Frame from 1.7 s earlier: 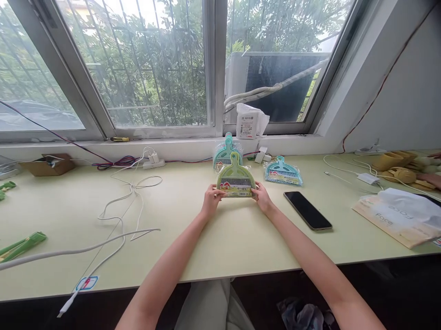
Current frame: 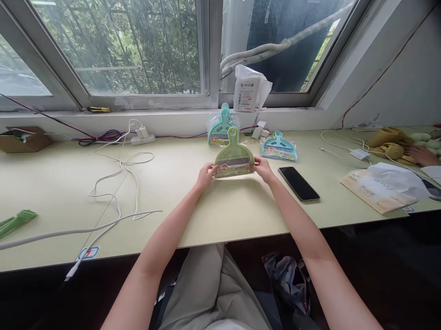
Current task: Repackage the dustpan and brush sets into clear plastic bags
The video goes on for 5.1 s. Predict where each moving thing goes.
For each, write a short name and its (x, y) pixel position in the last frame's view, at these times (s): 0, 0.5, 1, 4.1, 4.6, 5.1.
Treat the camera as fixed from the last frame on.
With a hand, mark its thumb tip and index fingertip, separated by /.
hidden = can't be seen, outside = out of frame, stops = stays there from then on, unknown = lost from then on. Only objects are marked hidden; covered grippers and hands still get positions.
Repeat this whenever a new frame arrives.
green dustpan and brush set in bag: (234, 158) (283, 147) (277, 145) stops
left hand: (217, 165)/(218, 165) (209, 163)/(214, 166) (215, 165)/(219, 169) (213, 166)/(216, 169) (215, 167)/(218, 170) (206, 163)/(210, 165)
right hand: (245, 165)/(247, 160) (292, 155)/(296, 155) (291, 149)/(297, 147) unknown

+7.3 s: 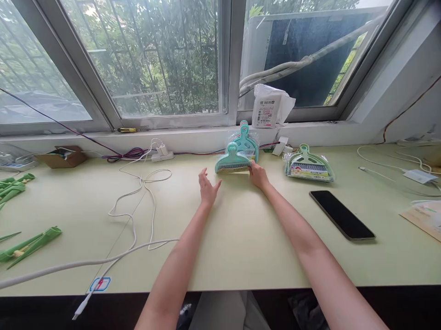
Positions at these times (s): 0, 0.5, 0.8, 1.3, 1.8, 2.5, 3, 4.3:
teal dustpan: (233, 161) (240, 188) (234, 178) (244, 184) (244, 186) (239, 185) (235, 191) (224, 188)
teal hand brush with blue bristles: (233, 159) (239, 186) (233, 176) (243, 182) (243, 185) (238, 186) (235, 190) (269, 197)
colorful paper label card: (234, 169) (241, 200) (238, 188) (253, 193) (256, 191) (257, 192) (271, 184) (282, 193)
clear plastic bag: (233, 161) (240, 190) (235, 182) (244, 183) (224, 171) (191, 175) stops
left hand: (221, 181)/(210, 170) (230, 185)/(228, 190) (224, 180)/(223, 182) (233, 191)/(236, 186) (200, 175)/(210, 176) (230, 185)/(229, 187) (221, 179)/(225, 186) (208, 180)/(208, 189)
right hand: (250, 169)/(248, 166) (257, 192)/(253, 182) (242, 201)/(243, 207) (254, 188)/(257, 184) (257, 187)/(260, 181) (255, 189)/(254, 189) (273, 177)/(268, 190) (273, 185)/(273, 191)

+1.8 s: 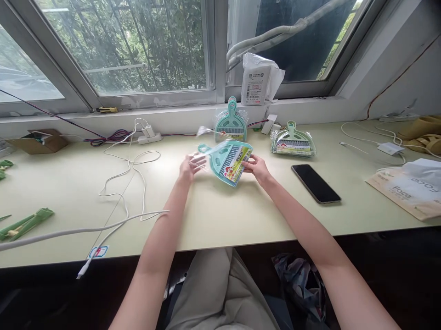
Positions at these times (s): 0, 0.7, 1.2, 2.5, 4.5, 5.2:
teal dustpan: (228, 160) (224, 161) (221, 166) (211, 165) (211, 176) (210, 176)
teal hand brush with blue bristles: (227, 159) (223, 161) (220, 165) (251, 170) (246, 177) (248, 174)
colorful paper label card: (237, 163) (237, 164) (251, 156) (254, 159) stops
clear plastic bag: (209, 148) (177, 153) stops
left hand: (187, 153)/(197, 155) (216, 162)/(216, 164) (207, 156)/(211, 163) (195, 158)/(196, 168) (200, 164)/(200, 165) (200, 164)/(200, 167)
right hand: (241, 162)/(245, 157) (239, 165)/(239, 165) (257, 153)/(252, 165) (257, 161)/(257, 166) outside (246, 166)/(252, 167)

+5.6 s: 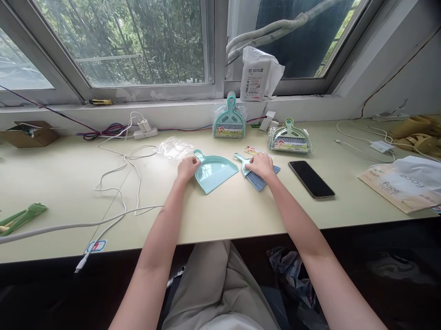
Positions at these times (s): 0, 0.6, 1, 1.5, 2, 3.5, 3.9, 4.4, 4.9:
teal dustpan: (214, 171) (239, 174) (242, 172) (241, 172) (242, 171) (240, 171) (237, 171) (227, 160) (209, 153)
teal hand brush with blue bristles: (254, 170) (241, 171) (242, 170) (241, 170) (241, 169) (240, 170) (237, 170) (227, 160) (209, 154)
colorful paper label card: (253, 150) (253, 150) (253, 150) (253, 150) (253, 150) (253, 150) (253, 150) (257, 151) (244, 161)
left hand: (199, 162)/(198, 167) (228, 168)/(223, 174) (225, 173)/(230, 167) (220, 170)/(225, 168) (218, 171)/(224, 170) (216, 168)/(222, 168) (220, 158)/(216, 145) (220, 162)/(215, 159) (201, 155)/(199, 150)
right hand: (247, 166)/(250, 165) (235, 164)/(237, 162) (232, 167)/(232, 164) (232, 169)/(231, 167) (231, 169)/(231, 167) (232, 169)/(233, 168) (231, 162)/(235, 162) (253, 151)/(250, 150) (247, 161)/(245, 157)

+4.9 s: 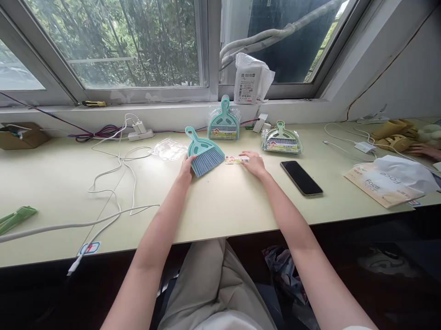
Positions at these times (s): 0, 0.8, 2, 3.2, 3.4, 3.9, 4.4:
teal dustpan: (204, 154) (209, 155) (219, 157) (222, 153) (222, 154) (221, 155) (224, 162)
teal hand brush with blue bristles: (204, 155) (209, 157) (218, 157) (221, 151) (221, 152) (219, 154) (222, 161)
colorful paper label card: (236, 160) (236, 173) (221, 170) (227, 159) (226, 159) (225, 160) (229, 162)
clear plastic bag: (169, 149) (169, 149) (169, 149) (166, 149) (168, 150) (182, 154) (181, 157)
left hand: (197, 156)/(195, 151) (200, 156)/(199, 151) (215, 166)/(212, 155) (189, 159)/(183, 147) (188, 161)/(187, 151) (192, 167)/(202, 164) (193, 167)/(201, 164)
right hand: (241, 162)/(239, 158) (238, 168)/(240, 166) (231, 156)/(236, 145) (228, 160)/(230, 157) (228, 161)/(230, 157) (228, 161)/(228, 159) (233, 164)/(232, 161)

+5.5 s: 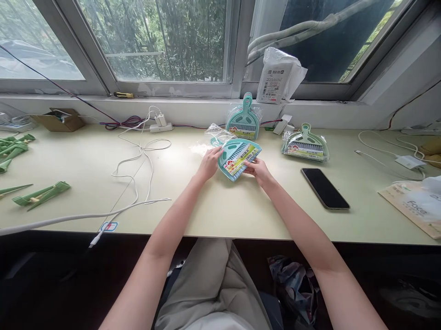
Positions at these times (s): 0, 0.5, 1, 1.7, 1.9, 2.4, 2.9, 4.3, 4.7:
teal dustpan: (238, 157) (242, 148) (239, 148) (237, 147) (235, 149) (239, 147) (238, 148) (237, 150) (237, 151)
teal hand brush with blue bristles: (236, 155) (241, 146) (238, 146) (236, 146) (234, 148) (239, 145) (238, 146) (235, 149) (236, 149)
clear plastic bag: (215, 138) (216, 126) (222, 134) (228, 134) (227, 134) (230, 133) (230, 135) (229, 142) (231, 144)
left hand: (214, 160)/(225, 150) (201, 146)/(190, 138) (224, 152)/(224, 144) (226, 153)/(230, 153) (226, 152)/(229, 152) (232, 155)/(232, 150) (236, 161)/(230, 153) (238, 165)/(243, 163) (239, 166)/(244, 159)

